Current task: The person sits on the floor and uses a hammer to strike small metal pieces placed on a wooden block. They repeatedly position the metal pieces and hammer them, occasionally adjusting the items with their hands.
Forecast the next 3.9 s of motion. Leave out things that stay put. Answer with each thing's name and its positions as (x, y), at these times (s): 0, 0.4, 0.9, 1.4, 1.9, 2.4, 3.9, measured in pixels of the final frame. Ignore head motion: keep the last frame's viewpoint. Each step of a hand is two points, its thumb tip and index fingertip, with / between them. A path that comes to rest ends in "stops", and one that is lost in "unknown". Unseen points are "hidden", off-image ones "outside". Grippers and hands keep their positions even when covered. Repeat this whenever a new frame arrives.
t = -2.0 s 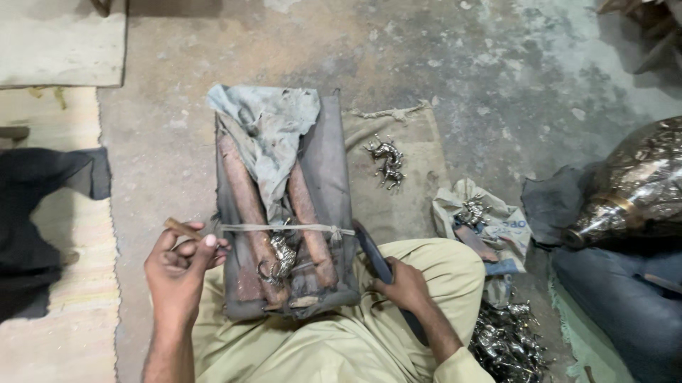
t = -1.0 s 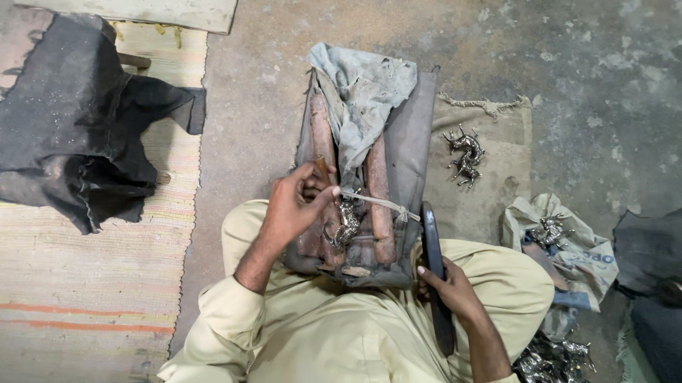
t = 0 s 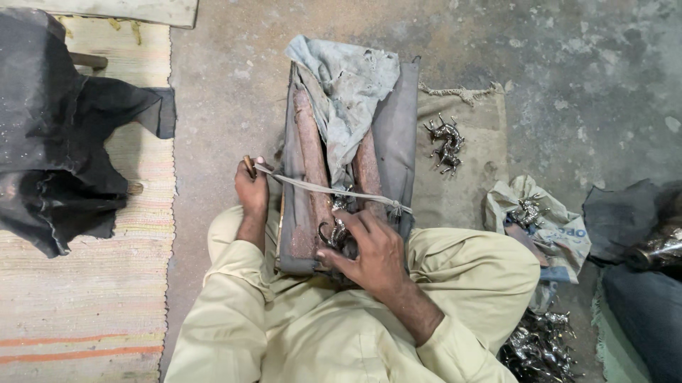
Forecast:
small brown chisel punch: (250, 168) (262, 169) (256, 174) (339, 193) (332, 227) (330, 268) (313, 221)
shiny metal deer figurine: (340, 227) (373, 214) (374, 214) (365, 219) (392, 214) (349, 203) (340, 222)
grey elastic strap: (335, 191) (329, 186) (332, 186) (349, 193) (297, 206) (312, 242) (337, 212)
left hand: (260, 140)/(262, 149) (285, 158)/(275, 150) (268, 176)/(268, 153) (344, 201)/(343, 182) (330, 236)/(337, 218) (329, 269)/(339, 246) (315, 222)/(312, 200)
right hand: (326, 249)/(340, 215) (393, 221)/(394, 203) (401, 229)/(400, 210) (380, 228)/(392, 225) (419, 228)/(405, 237) (352, 230)/(359, 228) (359, 203)/(359, 186)

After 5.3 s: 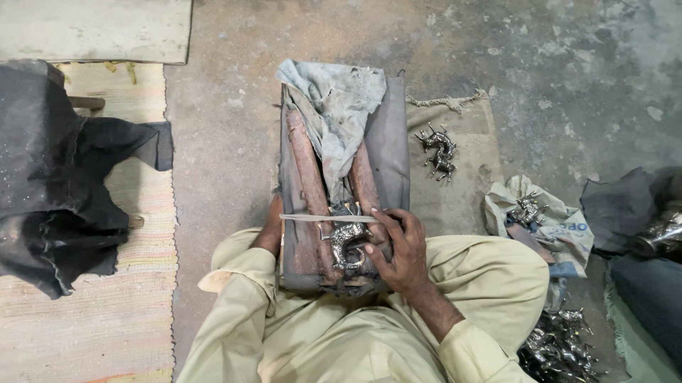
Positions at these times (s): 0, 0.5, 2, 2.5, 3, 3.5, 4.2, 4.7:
dark flat wooden mallet stick: hidden hidden hidden hidden hidden (427, 159) (422, 146) (418, 186)
small brown chisel punch: hidden hidden (288, 208) (291, 203) (321, 199) (336, 199) (341, 203) (318, 234)
grey elastic strap: (337, 218) (337, 218) (360, 218) (355, 215) stops
left hand: (298, 175)/(313, 176) (299, 191)/(289, 175) (294, 217)/(294, 205) (306, 218)/(292, 194) (339, 209)/(325, 203) (349, 208)/(330, 200) (352, 209)/(333, 199) (335, 231)/(323, 224)
right hand: (366, 247)/(376, 211) (351, 267)/(372, 212) (360, 228)/(362, 212) (392, 191)/(390, 187) (381, 211)/(375, 206) (420, 181)/(410, 156) (423, 154)/(411, 139) (419, 206)/(413, 180)

